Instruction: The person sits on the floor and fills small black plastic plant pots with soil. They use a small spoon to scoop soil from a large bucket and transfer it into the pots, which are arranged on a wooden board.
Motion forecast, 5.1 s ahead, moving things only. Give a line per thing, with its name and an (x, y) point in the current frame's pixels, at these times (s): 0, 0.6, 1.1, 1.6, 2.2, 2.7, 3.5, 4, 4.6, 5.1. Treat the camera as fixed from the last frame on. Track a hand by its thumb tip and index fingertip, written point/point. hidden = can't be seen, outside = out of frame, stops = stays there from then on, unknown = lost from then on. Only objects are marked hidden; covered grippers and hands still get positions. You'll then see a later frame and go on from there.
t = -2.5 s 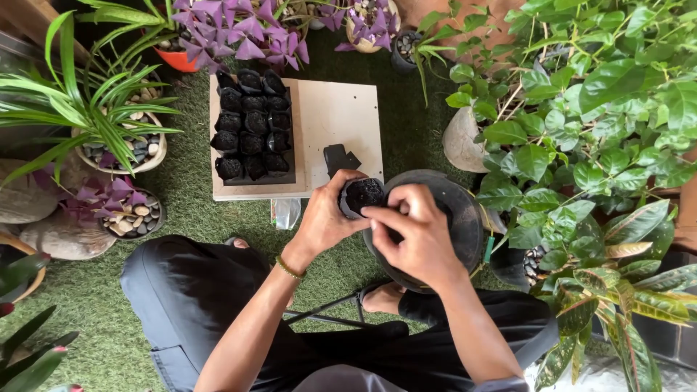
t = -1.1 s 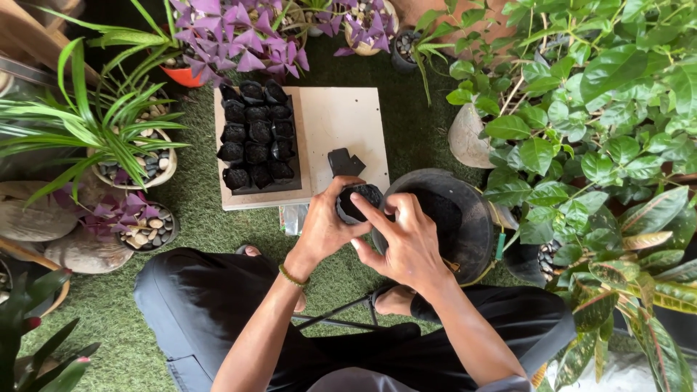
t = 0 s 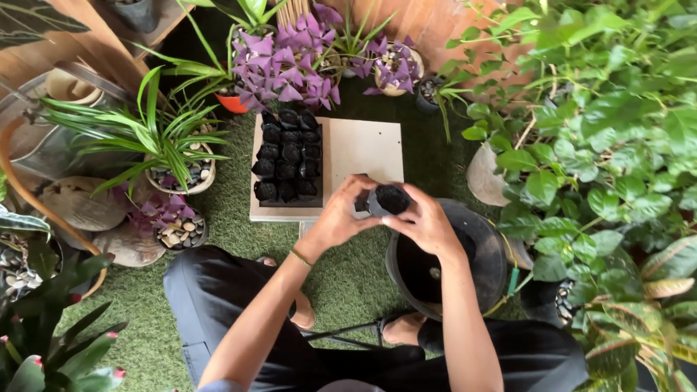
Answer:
small black plastic pot filled with soil: (389, 200) (346, 121) (330, 125) stops
left hand: (386, 224)/(378, 188) (316, 126)/(313, 108) (271, 110)/(261, 111) (265, 114)/(262, 116) (261, 114)/(265, 116) (259, 113)/(265, 116) (262, 115)/(264, 112) (360, 190)/(355, 180) (355, 199)/(363, 190) (375, 191)/(370, 191)
right hand: (382, 222)/(392, 183) (342, 135)/(350, 113) (328, 136)/(334, 118) (329, 140)/(339, 112) (326, 142)/(334, 122) (325, 142)/(333, 117) (340, 143)/(349, 119) (354, 203)/(360, 195) (364, 208)/(364, 206) (375, 198)/(376, 195)

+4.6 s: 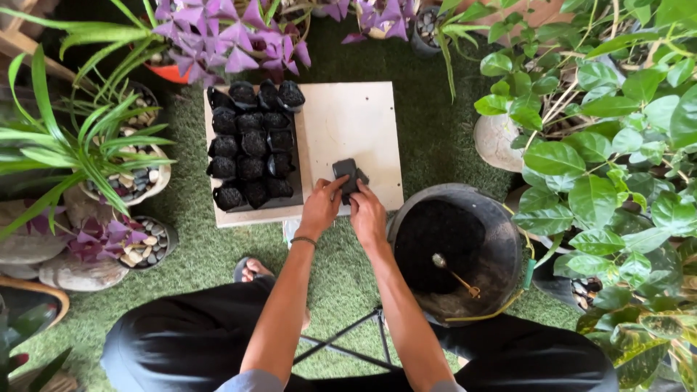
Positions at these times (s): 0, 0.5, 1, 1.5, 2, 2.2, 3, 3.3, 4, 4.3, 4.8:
small black plastic polybag pot: hidden (359, 195) (376, 181) (383, 184) (388, 260) (387, 277) (373, 301) (380, 301) (402, 311) (399, 316) (392, 306)
left hand: (339, 192)/(348, 179) (361, 188)/(355, 183) (340, 183)/(340, 181) (341, 170)/(353, 172) (360, 269)/(359, 269) (356, 280)/(361, 280) (386, 323)/(384, 308) (379, 318)/(377, 308) (395, 322)/(388, 319) (390, 317)/(382, 315) (367, 301)/(368, 305)
right hand: (350, 199)/(351, 197) (362, 191)/(363, 188) (389, 175)/(394, 174) (399, 186)/(401, 179) (409, 251)/(410, 246) (413, 266)/(407, 263) (382, 323)/(388, 316) (400, 314)/(398, 307) (404, 308)/(420, 292) (417, 320)/(422, 322) (407, 315)/(415, 324)

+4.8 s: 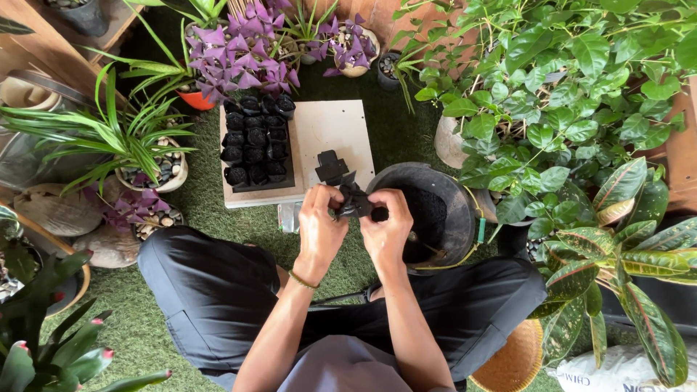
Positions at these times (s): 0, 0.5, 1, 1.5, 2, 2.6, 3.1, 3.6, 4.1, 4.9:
small black plastic polybag pot: (356, 200) (361, 199) (363, 196) (369, 196) (360, 196) (366, 187) (367, 192) (369, 204) (366, 204) (404, 206)
left hand: (340, 211)/(339, 203) (342, 208)/(342, 199) (348, 203)/(351, 191) (356, 204)/(356, 170) (341, 200)/(342, 190) (342, 198)/(351, 187) (349, 198)/(354, 187) (380, 230)/(374, 170) (375, 221)/(375, 183) (415, 232)/(418, 187)
right hand: (366, 203)/(369, 200) (382, 197)/(378, 197) (386, 198)/(382, 207) (386, 199)/(382, 204) (387, 196)/(382, 202) (389, 194)/(385, 194) (387, 192)/(382, 188) (379, 201)/(382, 193) (364, 236)/(369, 214) (403, 229)/(408, 227)

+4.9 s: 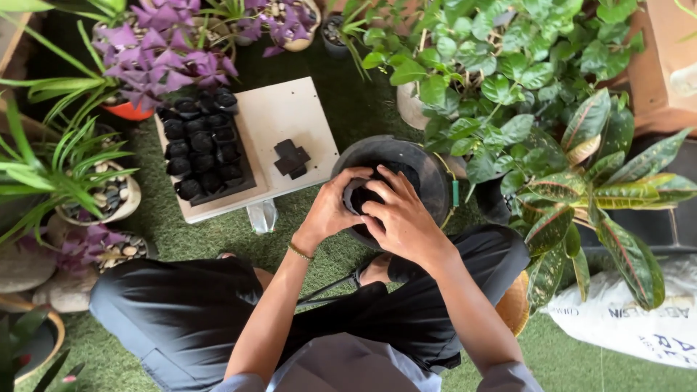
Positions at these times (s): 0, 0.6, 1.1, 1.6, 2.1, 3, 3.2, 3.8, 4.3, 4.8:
small black plastic polybag pot: (362, 195) (365, 179) (352, 176) (346, 177) (360, 181) (383, 183) (384, 184) (382, 189) stops
small metal spoon: hidden (395, 213) (404, 196) (407, 193) (410, 189) (408, 190) (400, 188) stops
left hand: (378, 219)/(372, 172) (381, 197)/(372, 162) (364, 190)/(355, 161) (363, 191)/(351, 162) (375, 198)/(364, 168) (389, 198)/(382, 171) stops
right hand: (364, 219)/(370, 216) (400, 217)/(403, 216) (408, 216)/(413, 207) (373, 216)/(375, 209) (422, 198)/(417, 197) (423, 197)/(417, 198) (413, 198)/(412, 197) (421, 197)/(414, 190) (414, 200)/(408, 198) (418, 199)/(411, 195)

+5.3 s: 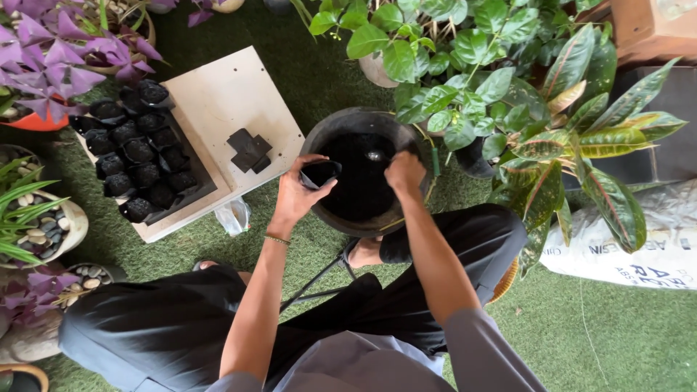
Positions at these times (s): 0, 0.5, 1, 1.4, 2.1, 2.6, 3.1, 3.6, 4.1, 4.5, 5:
small black plastic polybag pot: (320, 174) (311, 171) (305, 170) (318, 174) (332, 174) (338, 172) (349, 171) (344, 171) (352, 171) (344, 171) (342, 178)
small metal spoon: (381, 157) (370, 161) (358, 165) (368, 169) (388, 176) (397, 171) (380, 165) (369, 164) (368, 167) (360, 174) (360, 178)
left hand: (336, 185)/(323, 160) (330, 182)/(314, 157) (325, 182)/(308, 158) (335, 186)/(321, 161) (350, 187)/(335, 162) (353, 185)/(334, 161) (364, 183)/(347, 158) (362, 180)/(345, 156) (364, 184)/(352, 155) (361, 179)/(345, 150) (363, 189)/(343, 161)
right hand: (393, 169)/(391, 166) (389, 169)/(389, 170) (375, 177)/(371, 175) (362, 202)/(364, 199) (402, 181)/(394, 179) (416, 179)/(405, 176) (397, 175)/(392, 172) (393, 178)/(386, 175) (390, 181)/(381, 176) (382, 184)/(374, 181) (384, 186)/(375, 184)

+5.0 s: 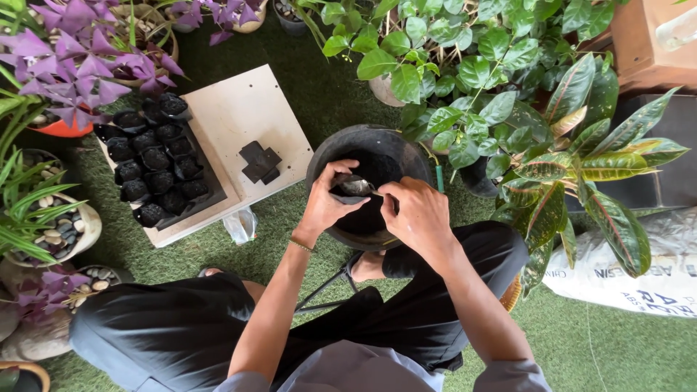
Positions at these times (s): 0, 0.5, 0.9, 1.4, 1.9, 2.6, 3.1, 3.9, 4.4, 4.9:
small black plastic polybag pot: (350, 188) (359, 187) (360, 185) (339, 179) (325, 177) (367, 182) (368, 181) (359, 180) (357, 184) (354, 187)
small metal spoon: (367, 189) (374, 187) (385, 194) (378, 190) (393, 186) (421, 181) (389, 177) (376, 181) (370, 185) (376, 183)
left hand: (369, 200)/(351, 172) (375, 199)/(365, 167) (373, 197)/(364, 164) (356, 187)/(344, 159) (347, 185)/(323, 156) (379, 195)/(365, 164) (381, 193)/(368, 166) (374, 192)/(366, 162) (374, 199)/(365, 167) (364, 198)/(363, 170)
right hand: (390, 198)/(382, 196) (395, 202)/(387, 199) (411, 215)/(401, 211) (389, 193)/(389, 194) (371, 203)/(368, 203) (437, 190)/(432, 186) (404, 190)/(398, 186) (395, 193)/(389, 190) (391, 193)/(385, 194) (397, 190)/(391, 190)

